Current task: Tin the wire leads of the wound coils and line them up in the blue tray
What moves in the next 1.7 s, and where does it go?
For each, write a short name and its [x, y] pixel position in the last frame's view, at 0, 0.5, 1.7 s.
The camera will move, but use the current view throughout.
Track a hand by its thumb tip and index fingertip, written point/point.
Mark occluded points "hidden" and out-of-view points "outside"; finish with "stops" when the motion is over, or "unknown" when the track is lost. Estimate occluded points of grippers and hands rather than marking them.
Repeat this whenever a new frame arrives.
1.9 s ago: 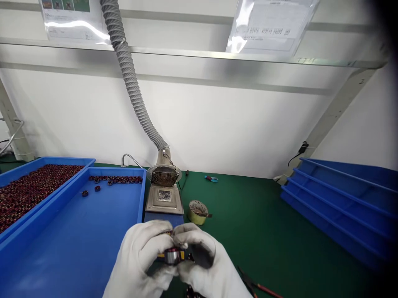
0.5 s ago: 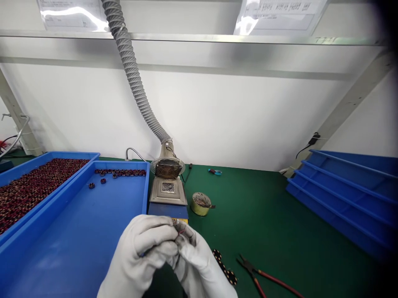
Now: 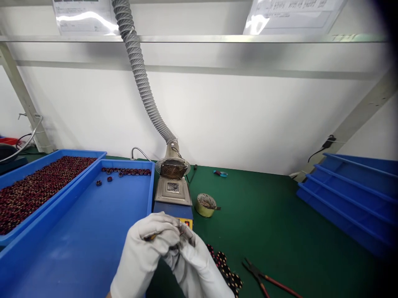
red-wire wound coil: [178, 235] [177, 238] [177, 248]
left hand: [168, 236]/[175, 235] [164, 234]/[170, 235] [156, 246]/[164, 241]
right hand: [179, 226]/[175, 227] [180, 240]/[175, 227] [186, 245]/[174, 228]

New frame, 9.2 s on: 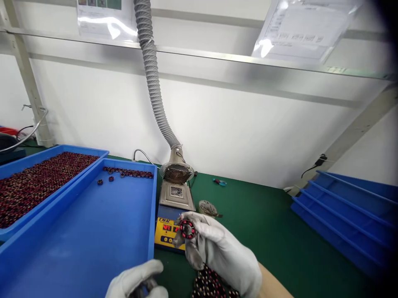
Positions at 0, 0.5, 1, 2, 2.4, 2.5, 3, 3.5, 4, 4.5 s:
red-wire wound coil: [187, 229] [148, 259] [104, 209] [114, 181] stops
red-wire wound coil: hidden hidden hidden [204, 248] [199, 246] [199, 248] [196, 244] [192, 239] [196, 239] [191, 244]
right hand: [194, 221]/[180, 222] [157, 260]/[154, 242] [200, 272]/[197, 262] [224, 249]/[204, 222] [198, 253]/[198, 234] [195, 256]/[196, 240] [210, 237]/[202, 227] [195, 240]/[192, 227] [206, 238]/[191, 227] [196, 240]/[188, 232]

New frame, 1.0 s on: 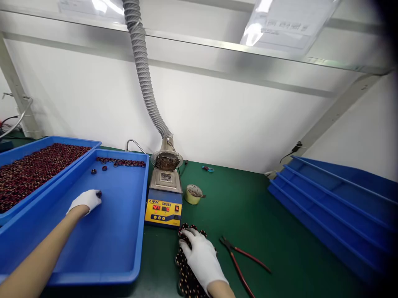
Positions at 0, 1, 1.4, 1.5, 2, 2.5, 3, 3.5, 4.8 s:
red-wire wound coil: [99, 195] [106, 169] stops
left hand: [107, 193]/[103, 192] [166, 212]/[175, 197] [165, 215]/[178, 204] [168, 215]/[180, 206] [167, 214]/[172, 206] [167, 213]/[175, 202] [160, 204]/[165, 195] [157, 199]/[163, 201] [176, 217]/[180, 204]
right hand: [184, 239]/[182, 233] [191, 209]/[180, 193] [174, 217]/[175, 203] [173, 220]/[174, 208] [186, 205]/[181, 199] [175, 210]/[174, 201] [183, 207]/[173, 200] [176, 209]/[171, 205] [182, 207]/[173, 200]

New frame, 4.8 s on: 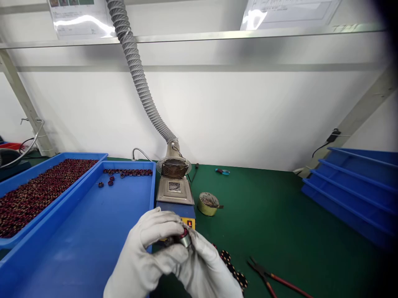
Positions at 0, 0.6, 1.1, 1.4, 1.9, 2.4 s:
red-wire wound coil: [183, 238] [182, 245] [182, 242] [181, 241] [177, 242] [171, 245]
left hand: [182, 247]/[186, 231] [168, 243]/[174, 247] [167, 242]/[172, 248] [183, 231]/[186, 226] [168, 233]/[166, 222] [169, 227]/[167, 217]
right hand: [189, 234]/[179, 224] [179, 223]/[174, 225] [184, 227]/[185, 225] [176, 254]/[175, 254] [181, 251]/[185, 251] [174, 255]/[177, 255]

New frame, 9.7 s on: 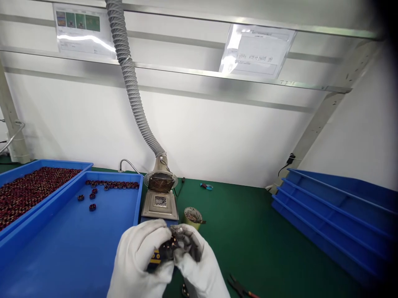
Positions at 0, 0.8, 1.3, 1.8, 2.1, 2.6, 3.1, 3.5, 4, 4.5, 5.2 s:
copper-wire wound coil: [169, 248] [166, 250] [168, 255] [169, 254] [166, 250] [169, 243] [165, 249] [163, 254] [167, 254] [169, 260] [171, 247]
left hand: [162, 249]/[169, 234] [162, 253]/[167, 241] [162, 250]/[168, 244] [169, 260]/[177, 242] [147, 237]/[151, 233] [150, 247]/[154, 230] [151, 245]/[159, 240] [165, 263]/[172, 244] [156, 262]/[164, 258] [154, 268]/[165, 259] [153, 244]/[153, 225]
right hand: [178, 248]/[176, 229] [171, 248]/[168, 235] [192, 238]/[192, 236] [170, 248]/[171, 233] [170, 241]/[165, 239] [176, 240]/[168, 235] [172, 246]/[164, 238] [170, 246]/[164, 238] [173, 249]/[164, 234] [170, 239]/[168, 238] [168, 256]/[178, 253]

